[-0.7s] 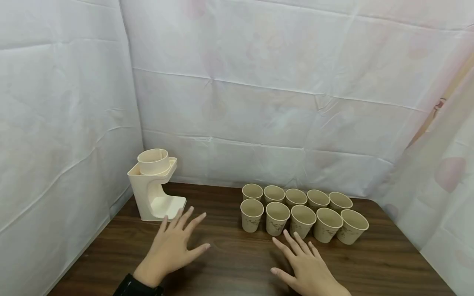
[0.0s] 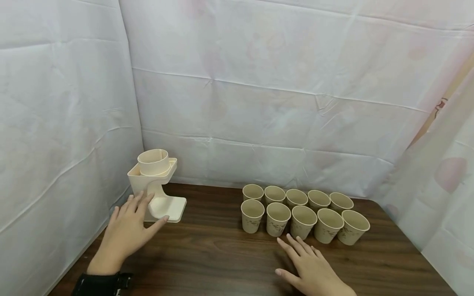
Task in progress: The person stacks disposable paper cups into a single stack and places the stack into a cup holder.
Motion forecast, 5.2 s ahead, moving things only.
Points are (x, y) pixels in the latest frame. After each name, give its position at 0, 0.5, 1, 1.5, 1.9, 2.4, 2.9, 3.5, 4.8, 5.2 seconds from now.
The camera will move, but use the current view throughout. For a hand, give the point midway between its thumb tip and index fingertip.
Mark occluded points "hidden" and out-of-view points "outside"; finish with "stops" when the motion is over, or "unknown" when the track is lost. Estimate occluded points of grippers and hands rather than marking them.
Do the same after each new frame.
cream plastic cup holder: (153, 186) (153, 186) (153, 186) (154, 186) (154, 186) (157, 186) (168, 189) (179, 192) (194, 199) (193, 199)
left hand: (157, 206) (134, 200) (136, 190) (138, 190) (139, 189) (142, 189) (151, 191) (162, 193) (177, 200) (178, 201)
right hand: (277, 257) (280, 258) (288, 260) (295, 258) (298, 260) (296, 259) (289, 259) (282, 260) (271, 266) (272, 266)

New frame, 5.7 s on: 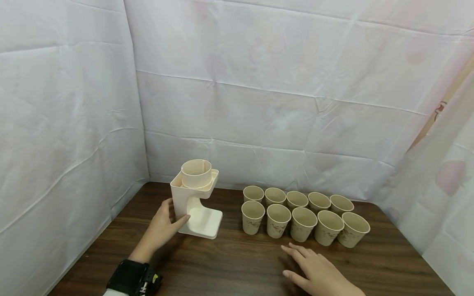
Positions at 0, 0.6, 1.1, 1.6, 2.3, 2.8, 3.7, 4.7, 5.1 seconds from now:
beige printed paper cup: (353, 229) (353, 229) (353, 229) (353, 229) (353, 229) (353, 229) (350, 231) (356, 241) (351, 248)
left hand: (177, 208) (178, 219) (195, 230) (217, 245) (231, 258) (237, 262) (247, 273) (242, 265) (240, 261)
right hand: (282, 261) (294, 254) (304, 249) (318, 242) (343, 219) (348, 222) (345, 223) (347, 231) (343, 238)

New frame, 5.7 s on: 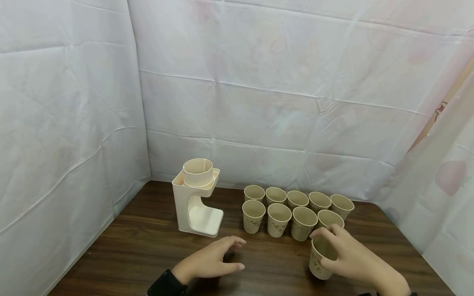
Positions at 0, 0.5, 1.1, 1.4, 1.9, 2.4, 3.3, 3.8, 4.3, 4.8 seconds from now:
beige printed paper cup: (323, 257) (301, 256) (281, 258) (276, 260) (271, 261) (266, 262) (264, 264) stops
left hand: (243, 256) (246, 254) (253, 255) (256, 257) (260, 261) (262, 263) (264, 267) stops
right hand: (318, 251) (297, 253) (278, 256) (273, 257) (267, 260) (264, 260) (263, 264) (264, 263) (271, 259) (285, 243)

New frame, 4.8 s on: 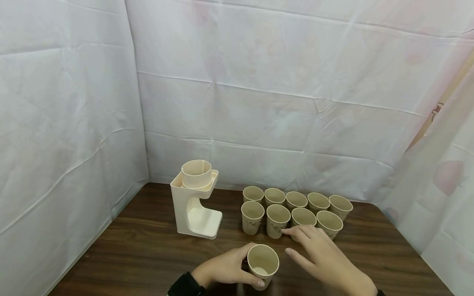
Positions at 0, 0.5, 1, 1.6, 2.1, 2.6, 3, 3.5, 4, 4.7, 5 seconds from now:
beige printed paper cup: (328, 226) (328, 226) (328, 226) (328, 226) (325, 228) (326, 229) (327, 230) (329, 231) (331, 230) (329, 233) (321, 234)
right hand: (285, 244) (305, 231) (321, 222) (320, 219) (319, 219) (319, 219) (319, 221) (322, 222) (325, 222) (322, 224) (317, 224)

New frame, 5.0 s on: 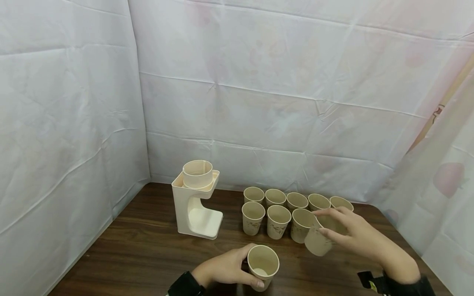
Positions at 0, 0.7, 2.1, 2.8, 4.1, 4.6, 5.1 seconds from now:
beige printed paper cup: (263, 267) (263, 268) (262, 276) stops
beige printed paper cup: (322, 234) (302, 236) (268, 249) (264, 259) stops
right hand: (318, 224) (297, 230) (259, 251) (252, 264) (253, 267) (257, 258) (272, 238)

